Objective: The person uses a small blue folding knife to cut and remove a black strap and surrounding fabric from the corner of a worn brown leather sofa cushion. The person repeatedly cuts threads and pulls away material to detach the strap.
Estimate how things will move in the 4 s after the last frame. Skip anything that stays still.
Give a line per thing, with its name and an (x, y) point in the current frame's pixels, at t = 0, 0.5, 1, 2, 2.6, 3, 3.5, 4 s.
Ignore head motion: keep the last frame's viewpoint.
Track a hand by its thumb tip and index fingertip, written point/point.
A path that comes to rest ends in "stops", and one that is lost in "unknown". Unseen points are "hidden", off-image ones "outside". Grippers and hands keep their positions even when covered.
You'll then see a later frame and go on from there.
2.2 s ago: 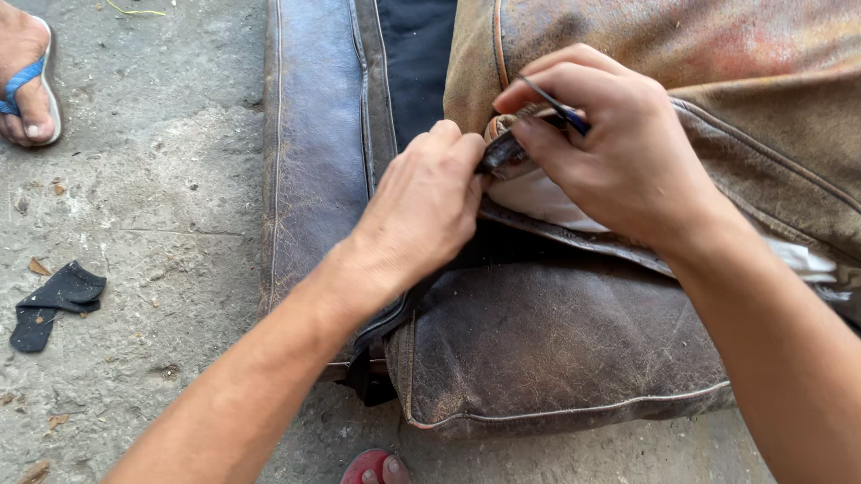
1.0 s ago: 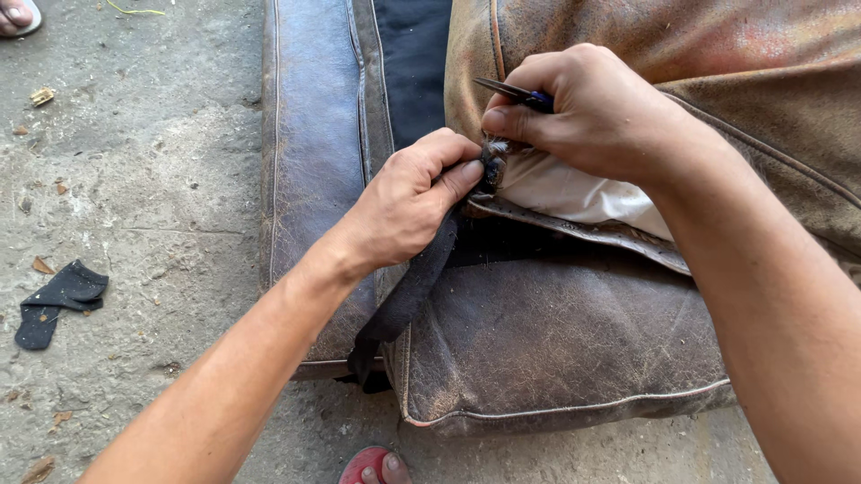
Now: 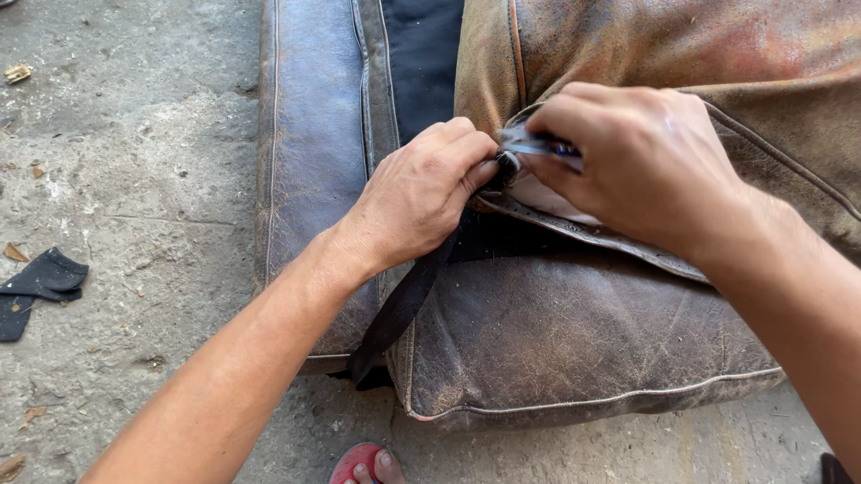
blue-handled thread snips: (545, 145) (530, 102) (529, 93) (529, 84) (541, 99) (553, 145) (542, 153) (539, 157)
black fabric strap: (413, 288) (428, 293) (410, 307) (444, 280) (463, 279) (466, 274) stops
worn tan leather cushion with white lining: (700, 94) (696, 80) (700, 64) (671, 130) (675, 191) (639, 49) (620, 46) (610, 54)
left hand: (492, 167)/(487, 157) (497, 163)/(465, 136) (490, 175)/(480, 155) (520, 160)/(479, 164) (522, 129)/(503, 164) (523, 128)/(505, 164) (522, 122)/(506, 168) (518, 127)/(503, 171)
right hand: (520, 169)/(539, 137) (515, 136)/(515, 96) (516, 141)/(513, 112) (505, 141)/(522, 140) (556, 101)/(553, 100) (577, 162)/(566, 126) (572, 177)/(549, 136) (566, 179)/(547, 142)

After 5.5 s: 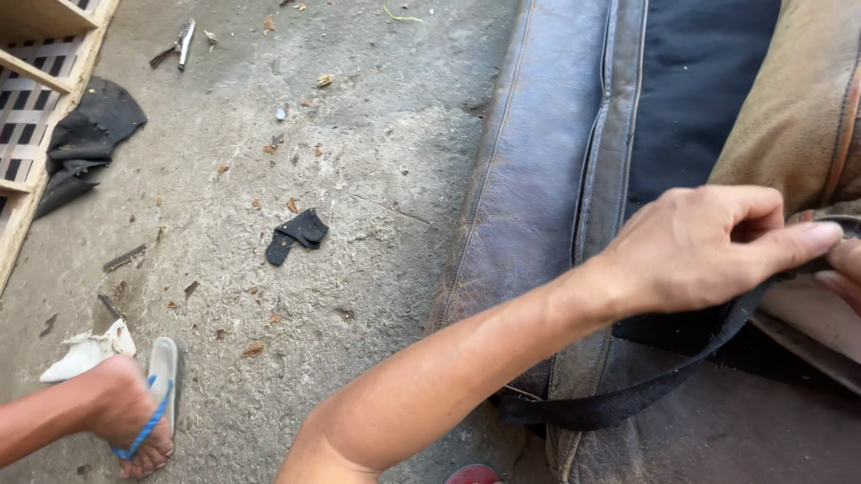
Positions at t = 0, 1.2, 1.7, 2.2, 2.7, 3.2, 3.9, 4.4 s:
blue-handled thread snips: hidden (819, 260) (796, 276) (795, 265) (764, 216) (738, 168) (856, 222) (761, 317)
black fabric strap: (686, 368) (583, 367) (576, 381) (552, 396) (559, 402) (712, 303) (679, 291) (684, 295)
worn tan leather cushion with white lining: (807, 134) outside outside outside outside outside outside outside
left hand: (821, 242)/(749, 267) (713, 261)/(719, 249) (691, 272)/(721, 252) (681, 277)/(700, 265) (687, 271)/(670, 293) (710, 323)/(676, 361) (666, 302)/(649, 296) (675, 308)/(642, 318)
right hand: (740, 320)/(742, 299) (826, 281)/(801, 258) (825, 267)/(844, 269) (797, 299)/(849, 278) (738, 198)/(792, 202) (720, 162)/(771, 183) outside (737, 308)/(750, 316)

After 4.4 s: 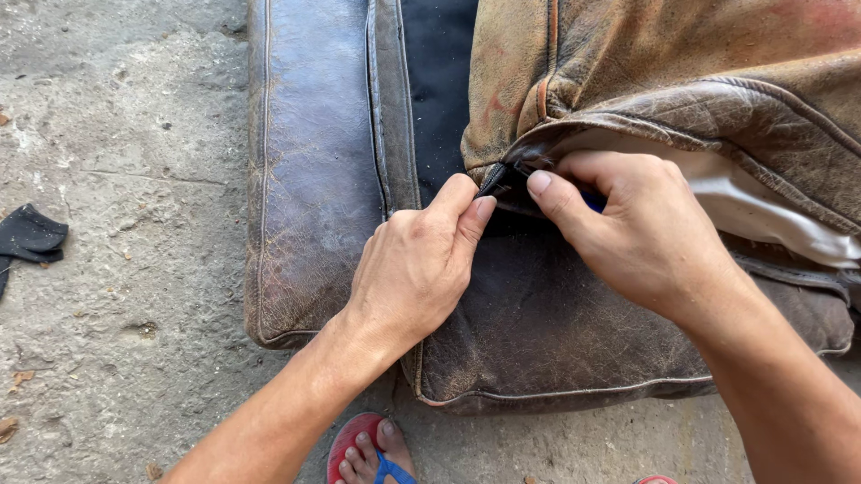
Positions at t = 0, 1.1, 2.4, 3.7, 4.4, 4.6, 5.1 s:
blue-handled thread snips: (558, 186) (519, 177) (539, 54) (615, 117) (567, 217) (569, 152) (559, 121)
black fabric strap: (492, 181) (493, 181) (486, 186) (446, 259) (412, 284) (427, 271) (437, 254)
worn tan leather cushion with white lining: (700, 94) (686, 103) (711, 85) (737, 91) (738, 84) (732, 84) (729, 82)
left hand: (486, 197)/(464, 217) (487, 202)/(460, 217) (471, 211)/(443, 241) (469, 147)/(457, 147) (485, 151)/(481, 151) (482, 141)/(495, 145) (475, 136)/(492, 151)
right hand: (538, 182)/(552, 189) (532, 177)/(538, 197) (509, 39)/(564, 67) (561, 89)/(574, 106) (525, 180)/(527, 163) (518, 131)/(505, 114) (514, 145)/(509, 125)

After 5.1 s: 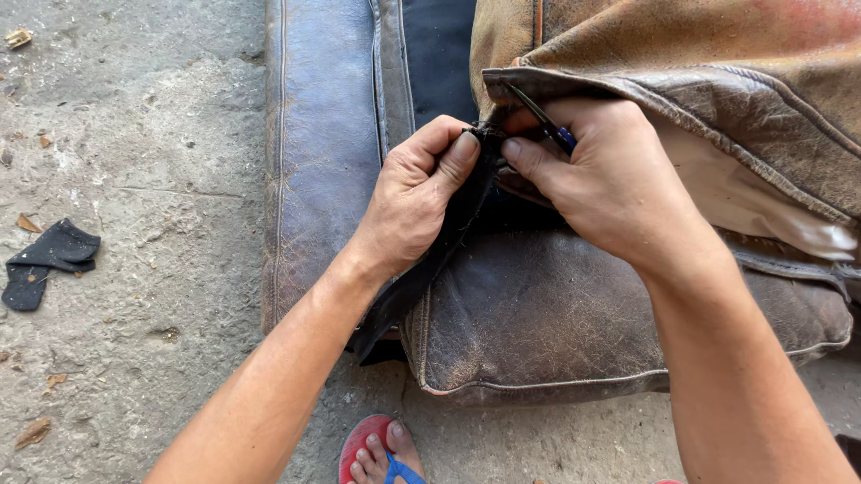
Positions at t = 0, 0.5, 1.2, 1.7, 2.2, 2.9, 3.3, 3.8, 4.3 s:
blue-handled thread snips: (552, 128) (558, 118) (548, 120) (544, 124) (542, 121) (571, 162) (529, 153) (551, 107) (555, 139)
black fabric strap: (441, 253) (492, 213) (490, 160) (494, 162) (488, 169) (477, 150) (471, 161) (463, 233) (466, 227)
worn tan leather cushion with white lining: (706, 87) (702, 87) (689, 92) (683, 98) (679, 98) (686, 96) (692, 103) (529, 75) (595, 71)
left hand: (475, 143)/(491, 157) (484, 156)/(500, 119) (499, 174)/(482, 137) (486, 179)/(481, 142) (504, 175)/(477, 153) (481, 159)/(470, 111) (497, 149)/(491, 128) (485, 112)/(507, 127) (478, 116)/(498, 133)
right hand: (511, 150)/(506, 132) (515, 143)/(501, 132) (508, 148)/(495, 141) (507, 151)/(500, 149) (509, 149)/(502, 154) (528, 164)/(531, 177) (523, 171)/(516, 130) (518, 121)/(533, 72) (533, 145)/(534, 112)

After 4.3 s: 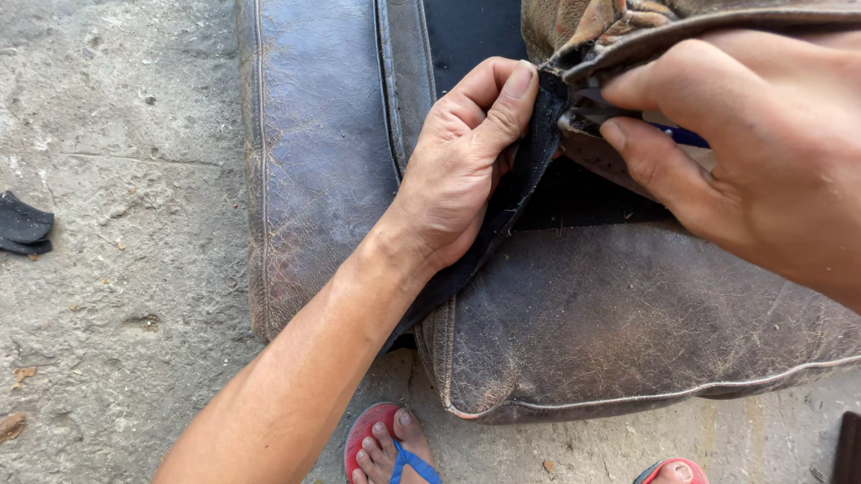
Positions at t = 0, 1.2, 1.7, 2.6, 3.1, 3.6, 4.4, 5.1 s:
blue-handled thread snips: (639, 121) (638, 129) (561, 108) (596, 113) (628, 28) (611, 44) (617, 160) (603, 170)
black fabric strap: (498, 223) (490, 238) (493, 234) (491, 235) (570, 84) (568, 98) (564, 133) (536, 147)
worn tan leather cushion with white lining: (700, 20) (694, 31) (717, 50) (714, 41) (703, 158) (685, 165) (751, 64) (736, 72)
left hand: (521, 78)/(546, 103) (512, 86)/(540, 110) (504, 82)/(537, 101) (503, 74)/(537, 98) (574, 96)/(554, 77) (549, 89)/(540, 75) (540, 136)/(546, 85) (520, 138)/(525, 108)
right hand: (604, 127)/(615, 81) (589, 127)/(599, 90) (591, 124)/(618, 135) (629, 129)/(648, 102) (669, 36)/(621, 51) (644, 57)/(609, 56) (619, 121)/(592, 177) (607, 126)/(575, 176)

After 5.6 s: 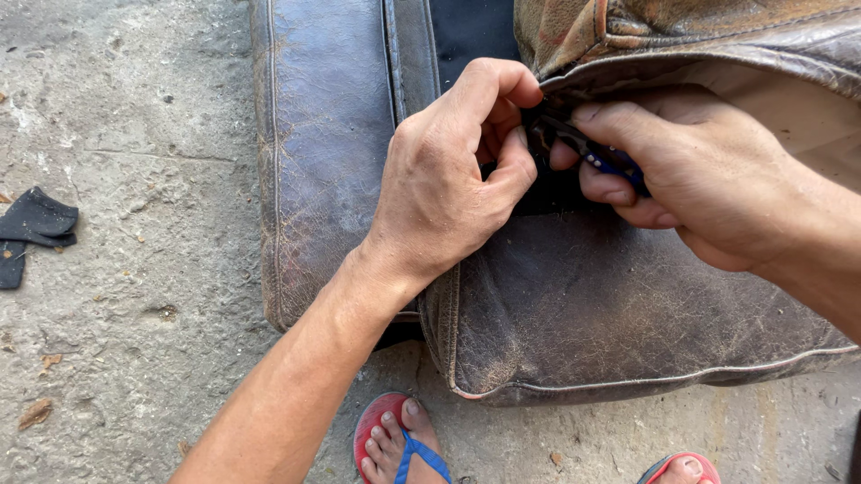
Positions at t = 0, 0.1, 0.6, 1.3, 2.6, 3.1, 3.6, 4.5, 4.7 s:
blue-handled thread snips: (595, 153) (593, 152) (586, 152) (611, 161) (593, 149) (586, 149) (587, 149) (581, 160) (601, 162)
black fabric strap: (535, 137) (533, 139) (538, 139) hidden (504, 157) (481, 160) (482, 161) (488, 160) (533, 92)
worn tan leather cushion with white lining: (720, 60) (719, 61) (727, 71) (749, 67) (711, 74) (711, 75) (714, 76) (722, 81) (729, 73)
left hand: (517, 130)/(522, 98) (516, 133)/(523, 100) (519, 136)/(517, 113) (537, 111)/(532, 111) (519, 117)/(516, 114) (512, 110)/(508, 114) (515, 114)/(509, 114) (525, 115)/(511, 112) (538, 98)/(514, 103)
right hand: (590, 115)/(571, 164) (587, 114)/(569, 163) (574, 127)/(576, 167) (614, 117)/(592, 149) (582, 114)/(569, 162) (574, 120)/(570, 167) (569, 114)/(558, 163) (580, 118)/(555, 163) (606, 114)/(569, 162)

